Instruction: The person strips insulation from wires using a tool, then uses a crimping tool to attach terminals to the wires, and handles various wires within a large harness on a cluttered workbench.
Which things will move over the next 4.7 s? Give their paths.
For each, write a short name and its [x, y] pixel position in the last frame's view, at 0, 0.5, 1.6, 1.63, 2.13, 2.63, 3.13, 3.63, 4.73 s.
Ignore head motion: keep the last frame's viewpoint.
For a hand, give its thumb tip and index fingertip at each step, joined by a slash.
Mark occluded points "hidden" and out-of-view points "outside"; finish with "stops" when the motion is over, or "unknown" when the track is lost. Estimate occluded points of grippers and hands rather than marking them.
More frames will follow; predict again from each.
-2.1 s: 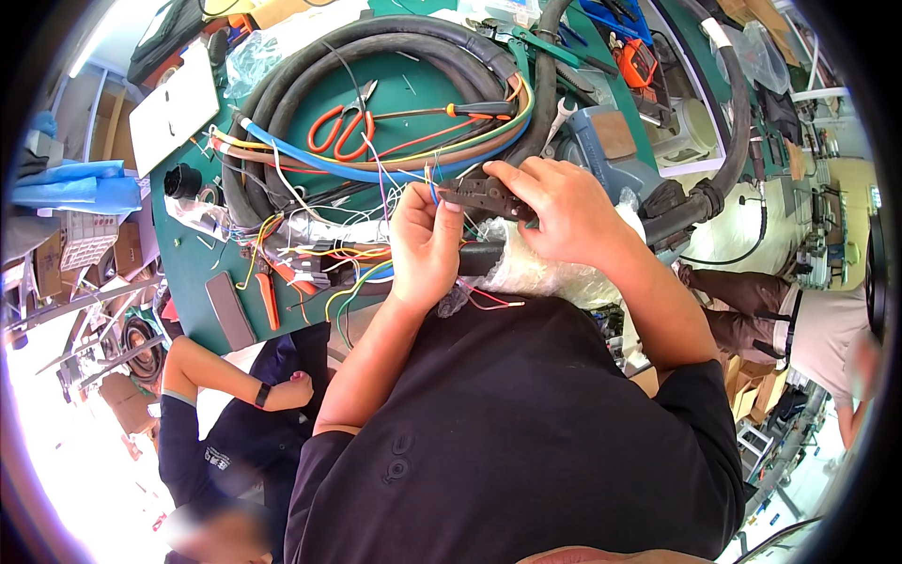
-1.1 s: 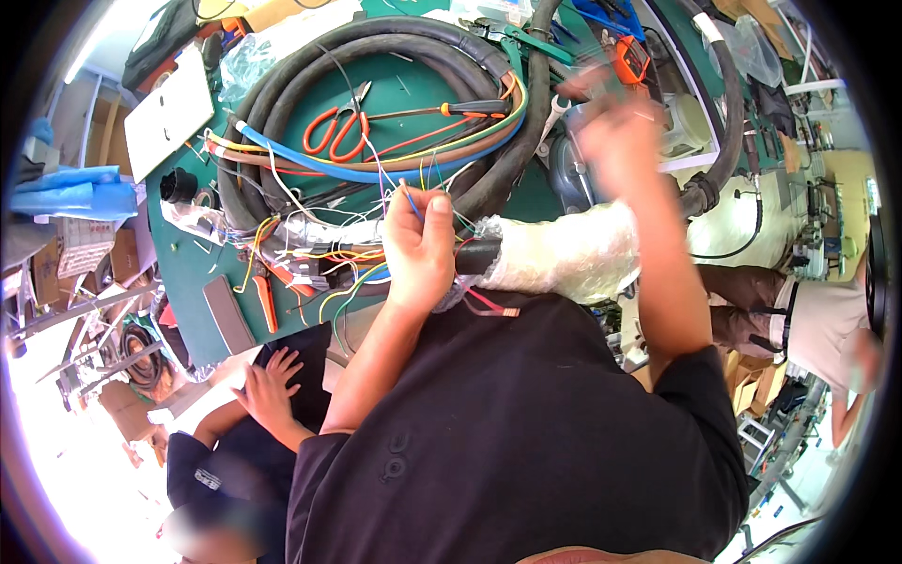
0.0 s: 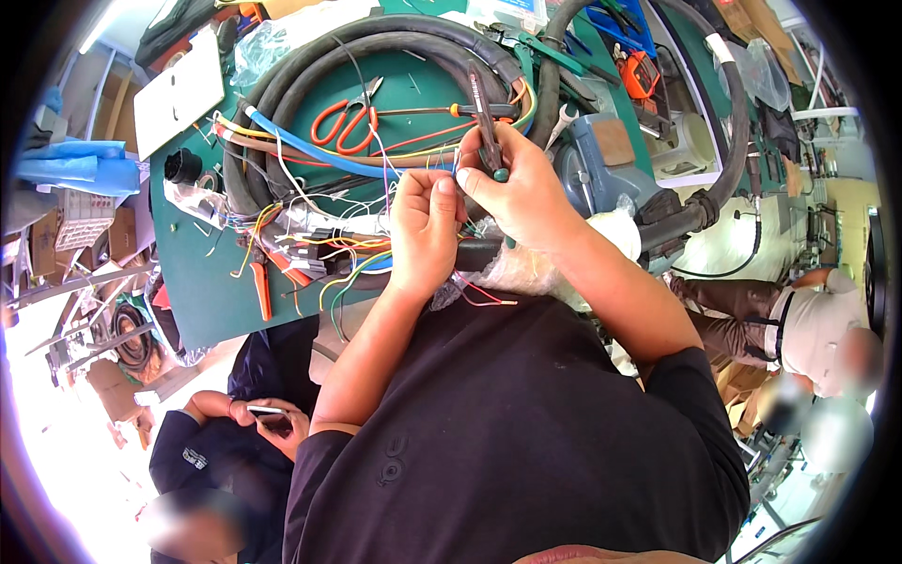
green-handled wire stripper: [488, 130] [490, 131] [498, 133] [511, 134] [502, 168] [494, 191] stops
right hand: [463, 175]/[464, 152] [462, 174]/[464, 151] [480, 176]/[475, 142] [492, 173]/[488, 135] [539, 200]/[489, 138] [528, 213]/[497, 146] [526, 212]/[490, 148] [525, 213]/[489, 150] [520, 212]/[488, 158]

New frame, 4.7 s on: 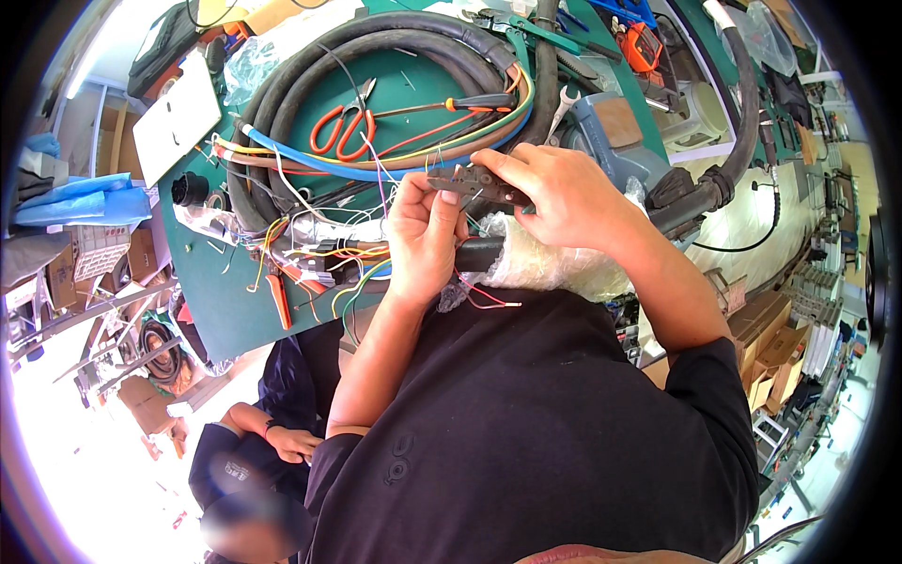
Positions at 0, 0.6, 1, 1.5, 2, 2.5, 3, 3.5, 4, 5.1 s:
green-handled wire stripper: [489, 188] [490, 183] [558, 84] [470, 68] [433, 84] stops
bunch of thin colored harness wires: [444, 176] [443, 171] [434, 174] [430, 169] [425, 164] [451, 172] [456, 175] [460, 176] [462, 180] [473, 182]
left hand: [452, 186]/[448, 187] [445, 186]/[444, 194] [443, 188]/[443, 198] [428, 181]/[443, 185] [430, 178]/[436, 183] [452, 182]/[454, 191] [464, 191]/[460, 200] [471, 190]/[467, 194] [464, 193]/[460, 199] [481, 200]/[472, 210]
right hand: [522, 207]/[482, 155] [524, 208]/[482, 158] [589, 100]/[575, 69] [476, 90]/[473, 52] [472, 184]/[465, 167] [469, 176]/[467, 174] [474, 178]/[472, 180] [481, 172]/[480, 176] [500, 184]/[476, 161] [509, 195]/[500, 170]

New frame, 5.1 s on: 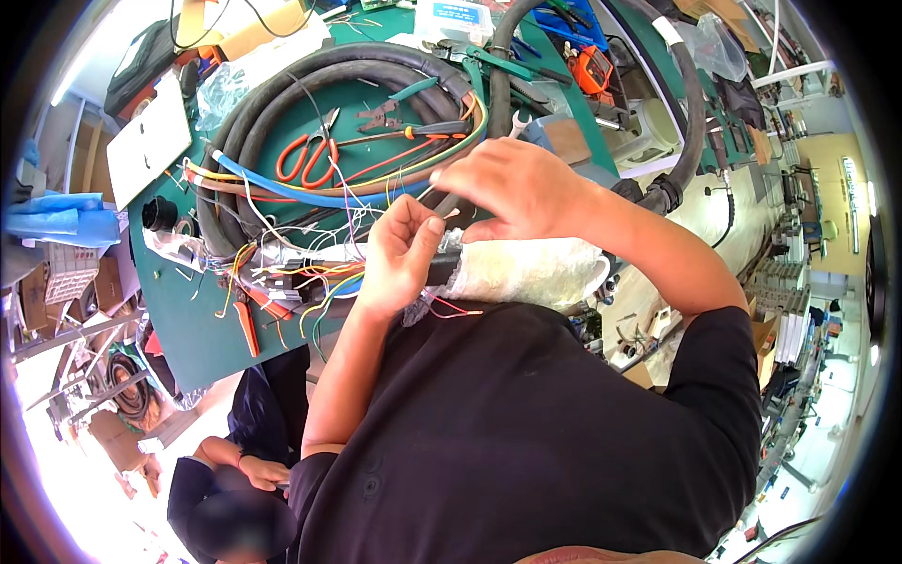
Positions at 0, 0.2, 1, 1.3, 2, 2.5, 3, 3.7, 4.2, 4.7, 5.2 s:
bunch of thin colored harness wires: [431, 202] [435, 212] [442, 206] [442, 207] [429, 209] [405, 213] [404, 210] [399, 211] [398, 210] [422, 195] [435, 203]
small gold terminal pin: hidden hidden hidden hidden hidden hidden hidden hidden [447, 39] [460, 167] [445, 189]
left hand: [439, 219]/[431, 229] [442, 222]/[435, 231] [444, 220]/[437, 230] [444, 220]/[437, 229] [435, 222]/[429, 233] [402, 217]/[393, 234] [394, 209]/[388, 229] [395, 211]/[392, 232] [394, 211]/[394, 223] [420, 202]/[419, 209] [433, 207]/[431, 213]
right hand: [465, 212]/[456, 189] [466, 225]/[463, 208] [475, 222]/[477, 201] [459, 198]/[475, 212] [531, 76]/[539, 85] [469, 31]/[466, 34] [472, 6]/outside [456, 22]/[457, 20] [451, 34]/[446, 37] [468, 155]/[457, 158] [457, 169]/[447, 172]

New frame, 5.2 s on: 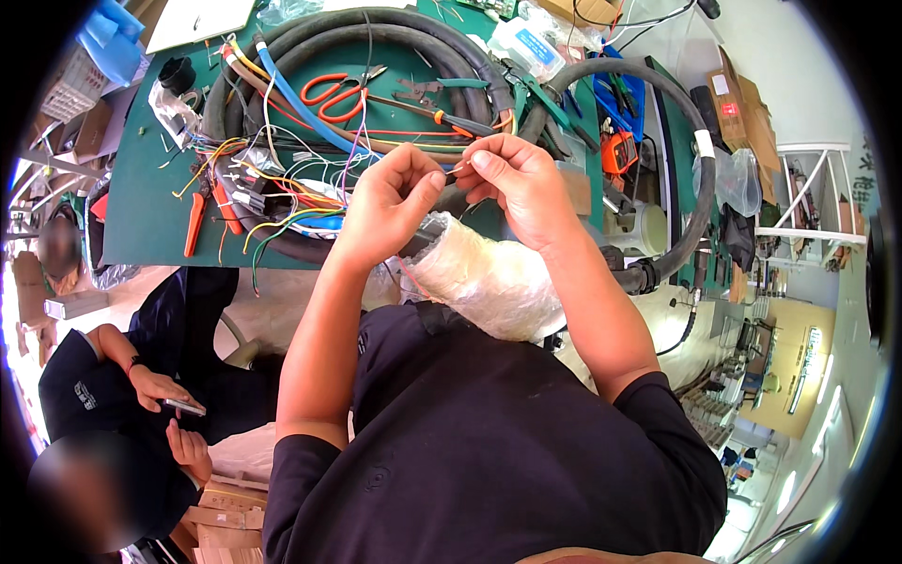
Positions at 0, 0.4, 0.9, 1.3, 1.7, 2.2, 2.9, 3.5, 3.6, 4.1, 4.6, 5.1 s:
right hand: [481, 152]/[469, 152] [477, 155]/[464, 157] [476, 155]/[462, 157] [476, 154]/[463, 157] [473, 154]/[462, 158] [473, 156]/[462, 158] [471, 155]/[464, 162] [494, 163]/[479, 147] [492, 164]/[475, 147] [469, 175]/[466, 162] [480, 168]/[471, 151] [485, 145]/[482, 165]

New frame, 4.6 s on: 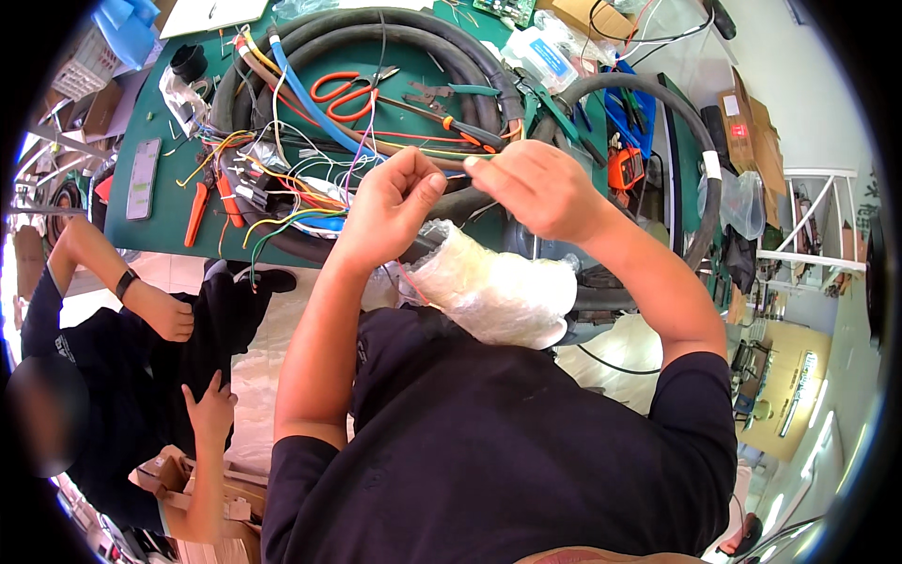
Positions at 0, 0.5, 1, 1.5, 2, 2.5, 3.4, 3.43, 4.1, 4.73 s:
right hand: [486, 179]/[478, 161] [493, 156]/[488, 176] [489, 163]/[474, 159] [477, 161]/[465, 165] [476, 160]/[464, 164] [475, 161]/[463, 164] [471, 162]/[463, 167] stops

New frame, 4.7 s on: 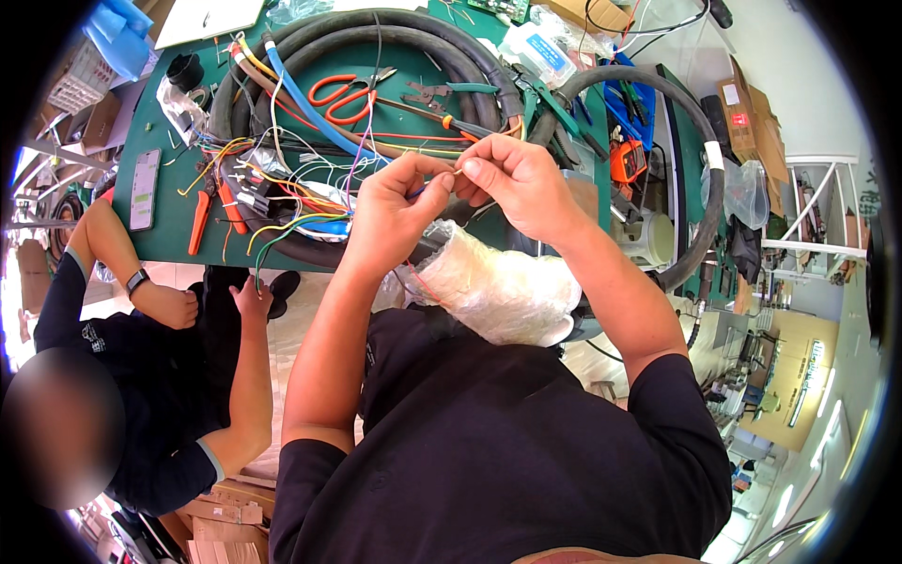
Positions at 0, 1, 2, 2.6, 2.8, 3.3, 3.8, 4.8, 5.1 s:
small gold terminal pin: [458, 169] [456, 170] [456, 170] [478, 157] [486, 152] hidden hidden [493, 158] [473, 169]
right hand: [466, 162]/[462, 171] [464, 158]/[462, 176] [462, 158]/[463, 177] [459, 171]/[457, 171] [492, 153]/[490, 148] [462, 189]/[467, 175] [473, 187]/[467, 171] [501, 150]/[482, 161] [485, 163]/[471, 163]

